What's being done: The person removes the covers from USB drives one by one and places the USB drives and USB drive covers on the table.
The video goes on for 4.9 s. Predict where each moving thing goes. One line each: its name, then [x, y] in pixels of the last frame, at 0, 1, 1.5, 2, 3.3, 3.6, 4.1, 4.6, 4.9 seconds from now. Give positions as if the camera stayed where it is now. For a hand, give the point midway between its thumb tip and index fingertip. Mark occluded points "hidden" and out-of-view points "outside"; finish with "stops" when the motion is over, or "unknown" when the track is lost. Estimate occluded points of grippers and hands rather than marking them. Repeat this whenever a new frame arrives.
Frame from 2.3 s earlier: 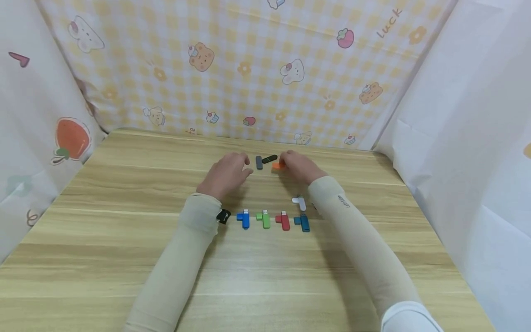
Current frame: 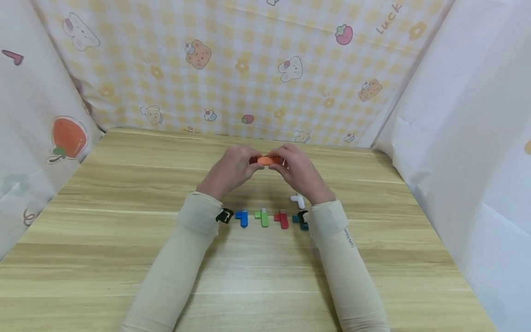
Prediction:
orange USB drive: [270, 160] [299, 157] [285, 164] [281, 183] [277, 194] [280, 200] stops
orange USB cover: [261, 160] [237, 148] [253, 158] [265, 168] [270, 187] [270, 191] [274, 195] stops
left hand: [262, 164] [237, 154] [254, 160] [265, 171] [266, 188] [266, 193] [268, 201] stops
right hand: [265, 163] [293, 158] [283, 169] [277, 189] [276, 204] [280, 199] [289, 190] stops

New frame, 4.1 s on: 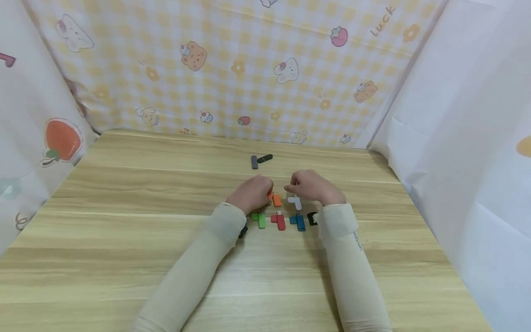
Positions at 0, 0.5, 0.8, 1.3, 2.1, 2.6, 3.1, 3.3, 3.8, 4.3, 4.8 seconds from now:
black USB drive: [268, 158] [268, 158] [268, 158] [268, 158] [268, 158] [266, 159] [266, 160] [266, 163] [267, 161] [257, 156] [258, 163]
black USB cover: [261, 160] [261, 160] [261, 160] [261, 160] [261, 160] [259, 161] [259, 162] [259, 163] [259, 158] [248, 155] [247, 163]
left hand: [265, 202] [267, 199] [267, 199] [262, 193] [250, 180] [242, 174] [240, 173] [240, 173] [239, 171] [240, 159] [246, 166]
right hand: [285, 191] [285, 191] [287, 191] [288, 190] [276, 166] [263, 160] [264, 161] [265, 164] [265, 162] [254, 158] [253, 166]

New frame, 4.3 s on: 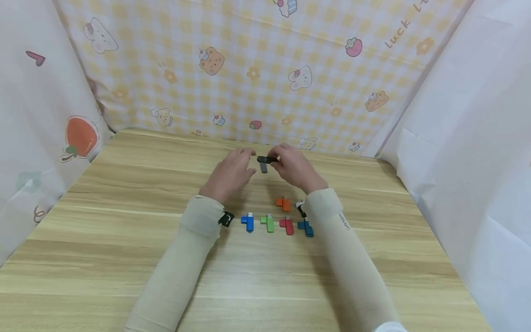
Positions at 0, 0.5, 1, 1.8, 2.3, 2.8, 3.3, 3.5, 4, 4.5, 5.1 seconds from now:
black USB drive: [270, 160] [271, 166] [272, 167] [274, 167] [280, 165] [277, 170] [270, 184] [268, 191] [264, 197] [264, 198] [267, 203]
black USB cover: [261, 159] [260, 166] [261, 166] [262, 166] [251, 160] [253, 161] [254, 163] [255, 165] [257, 169] [257, 170] [257, 181]
left hand: [253, 162] [259, 169] [261, 171] [264, 168] [253, 164] [256, 165] [256, 168] [257, 169] [258, 172] [257, 175] [256, 186]
right hand: [266, 162] [265, 169] [265, 170] [268, 169] [275, 167] [271, 173] [265, 189] [263, 196] [260, 204] [261, 206] [265, 199]

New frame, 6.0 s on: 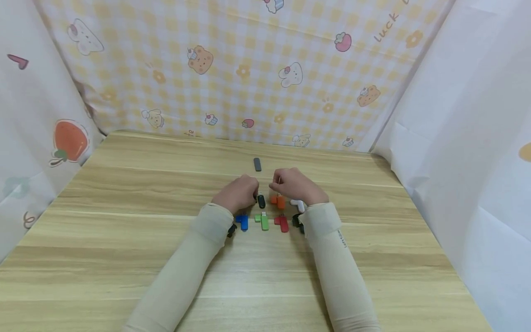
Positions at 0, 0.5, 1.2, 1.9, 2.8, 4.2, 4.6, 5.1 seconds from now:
gray USB cover: [258, 169] [258, 169] [258, 169] [258, 169] [257, 169] [249, 162] [241, 160] [241, 166]
left hand: [250, 202] [253, 203] [253, 202] [242, 183] [236, 167] [239, 168] [237, 163] [239, 171]
right hand: [269, 188] [269, 188] [270, 188] [272, 181] [255, 163] [254, 165] [246, 164] [245, 168]

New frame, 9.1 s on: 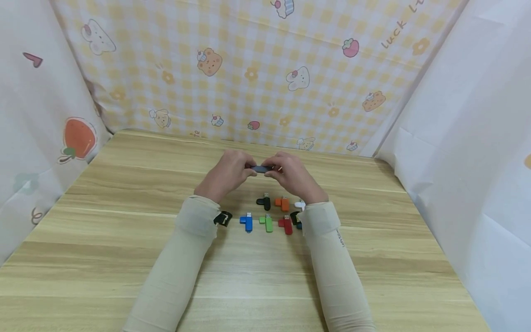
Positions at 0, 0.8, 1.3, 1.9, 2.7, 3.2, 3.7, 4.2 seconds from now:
gray USB drive: [263, 169] [264, 169] [265, 169] [269, 166] [251, 188] [247, 195] [246, 198] [248, 200]
gray USB cover: [255, 169] [255, 169] [254, 169] [235, 156] [240, 159] [241, 160] [241, 162] hidden
left hand: [254, 172] [254, 172] [250, 171] [233, 158] [241, 161] [241, 162] [240, 166] unknown
right hand: [259, 172] [260, 173] [264, 172] [264, 170] [245, 190] [243, 199] [240, 202] unknown

